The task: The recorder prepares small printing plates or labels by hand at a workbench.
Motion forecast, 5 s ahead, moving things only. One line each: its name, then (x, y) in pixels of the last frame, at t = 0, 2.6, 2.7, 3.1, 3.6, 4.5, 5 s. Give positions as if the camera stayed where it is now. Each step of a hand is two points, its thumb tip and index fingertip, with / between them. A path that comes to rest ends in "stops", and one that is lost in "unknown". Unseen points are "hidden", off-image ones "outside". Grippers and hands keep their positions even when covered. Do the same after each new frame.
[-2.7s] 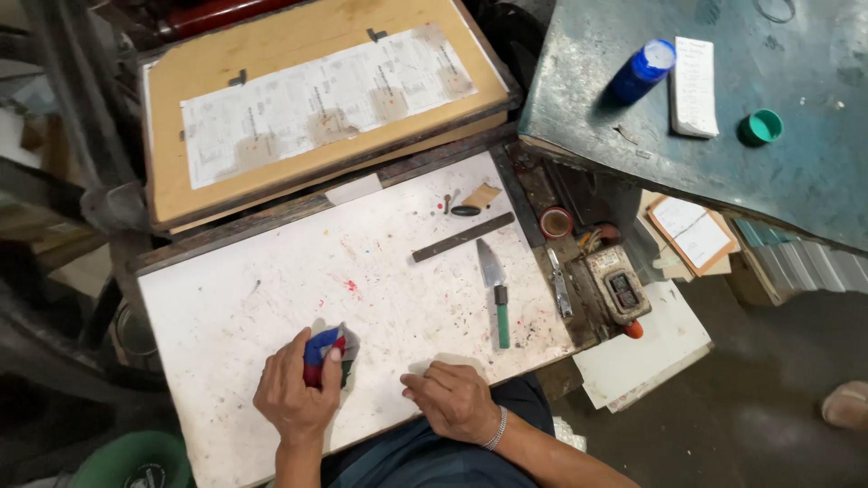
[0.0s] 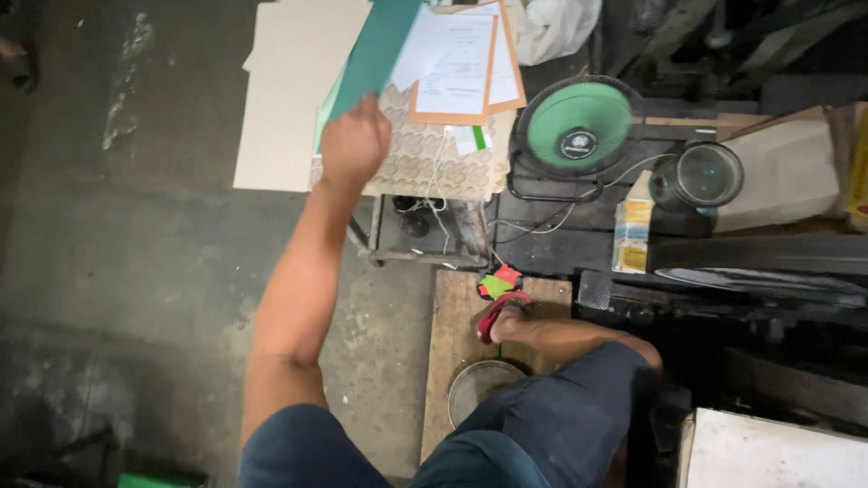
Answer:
teal sheet: (376, 54) (384, 161) (386, 157) (381, 146) stops
left hand: (375, 114)/(372, 98) (448, 169)/(441, 163) (454, 176)/(447, 169) (477, 248)/(472, 239) (451, 335)/(450, 331) (451, 346)/(451, 340) (462, 344)/(462, 339)

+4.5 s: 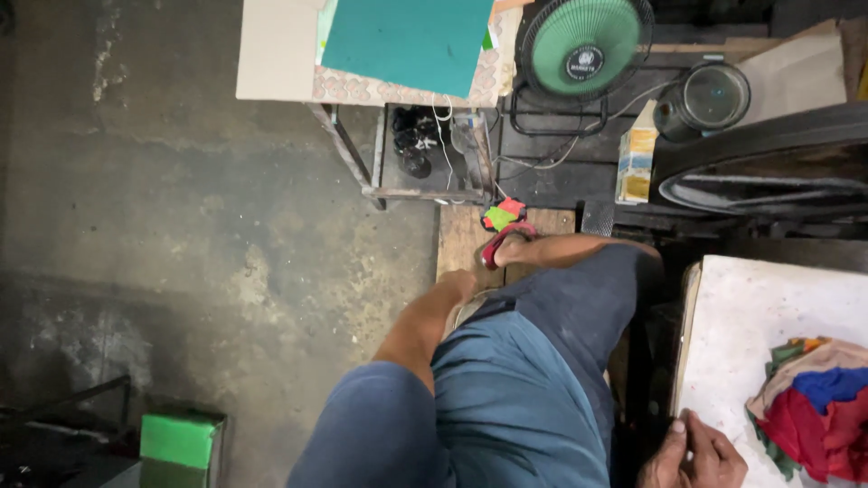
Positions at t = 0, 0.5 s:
right hand: (682, 427)/(688, 422) (690, 438)/(679, 463)

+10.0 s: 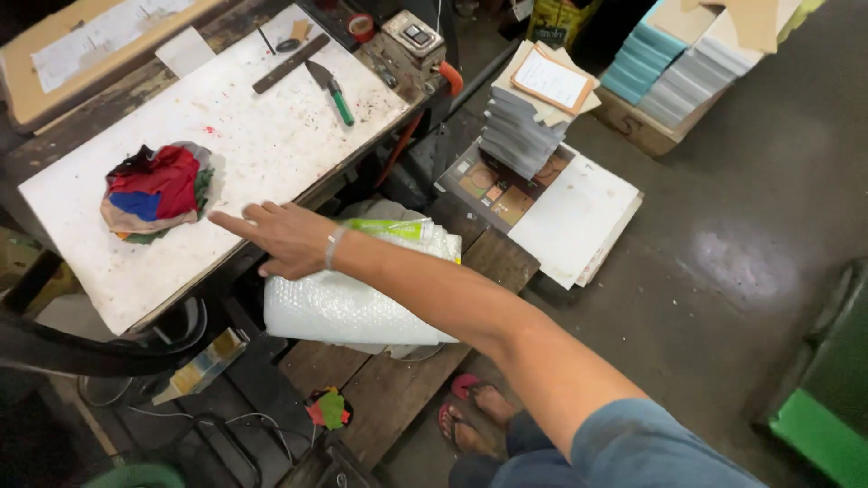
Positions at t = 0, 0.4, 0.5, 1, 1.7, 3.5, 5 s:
narrow white paper strip: hidden hidden hidden hidden (815, 149) hidden (707, 150)
long curled paper strip: hidden hidden hidden (639, 346) outside outside hidden
right hand: (267, 274)/(212, 211) (406, 355)/(391, 308) (470, 388)/(462, 345) (737, 438)/(683, 348) outside outside outside

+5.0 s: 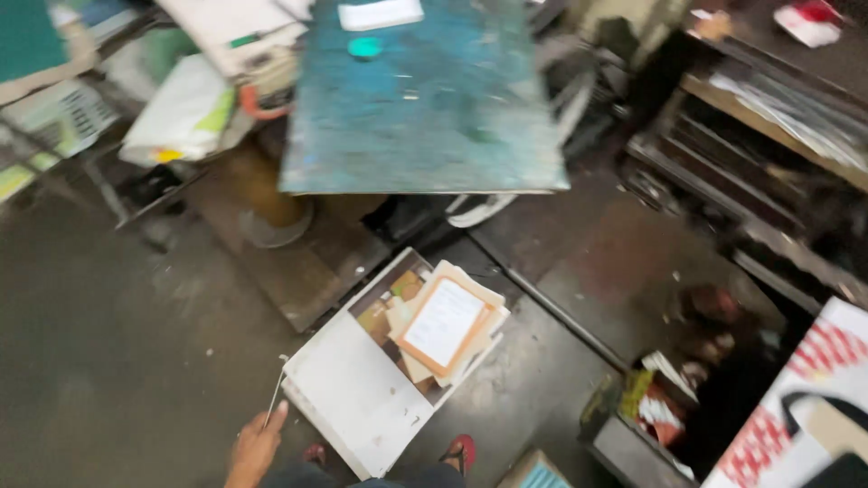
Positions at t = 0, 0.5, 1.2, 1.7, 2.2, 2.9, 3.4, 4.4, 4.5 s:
green-handled knife: hidden outside outside outside (285, 15) (290, 8) (282, 8) (298, 27) (290, 26)
narrow white paper strip: (275, 393) (180, 356) outside outside outside outside outside outside outside
left hand: (285, 412)/(279, 428) (174, 387)/(192, 380) outside outside outside outside outside outside outside

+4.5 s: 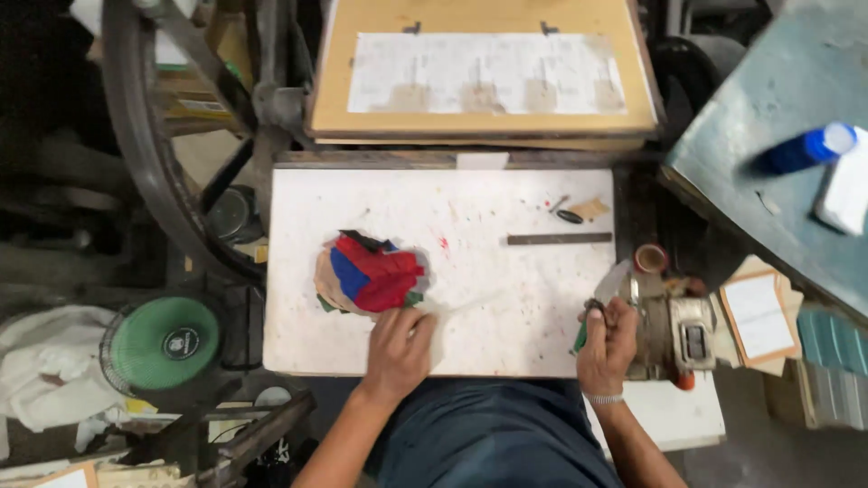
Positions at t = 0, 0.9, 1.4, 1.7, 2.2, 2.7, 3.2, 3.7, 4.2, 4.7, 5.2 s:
green-handled knife: (601, 301) (615, 339) (604, 315) (602, 312) (603, 314) (610, 336) (603, 355) (600, 354) (585, 372) stops
narrow white paper strip: (458, 309) (550, 287) (567, 290) (567, 294) (567, 299) (568, 298) (540, 303) (527, 295) (553, 303) (560, 302) (563, 316)
left hand: (426, 331)/(432, 316) (528, 296)/(518, 288) (565, 287)/(550, 283) (565, 291)/(552, 289) (567, 297)/(554, 289) (566, 291)/(552, 288) (503, 306)/(511, 300) (527, 304)/(527, 298) (537, 329)/(536, 318) (536, 324)/(533, 317) (545, 327)/(542, 319)
right hand: (592, 311)/(599, 300) (600, 331)/(608, 300) (591, 320)/(595, 291) (590, 322)/(586, 296) (594, 318)/(583, 294) (589, 333)/(589, 304) (584, 351)/(592, 331) (589, 354)/(596, 337) (568, 323)/(579, 288) (554, 314)/(561, 286) (578, 318)/(594, 297)

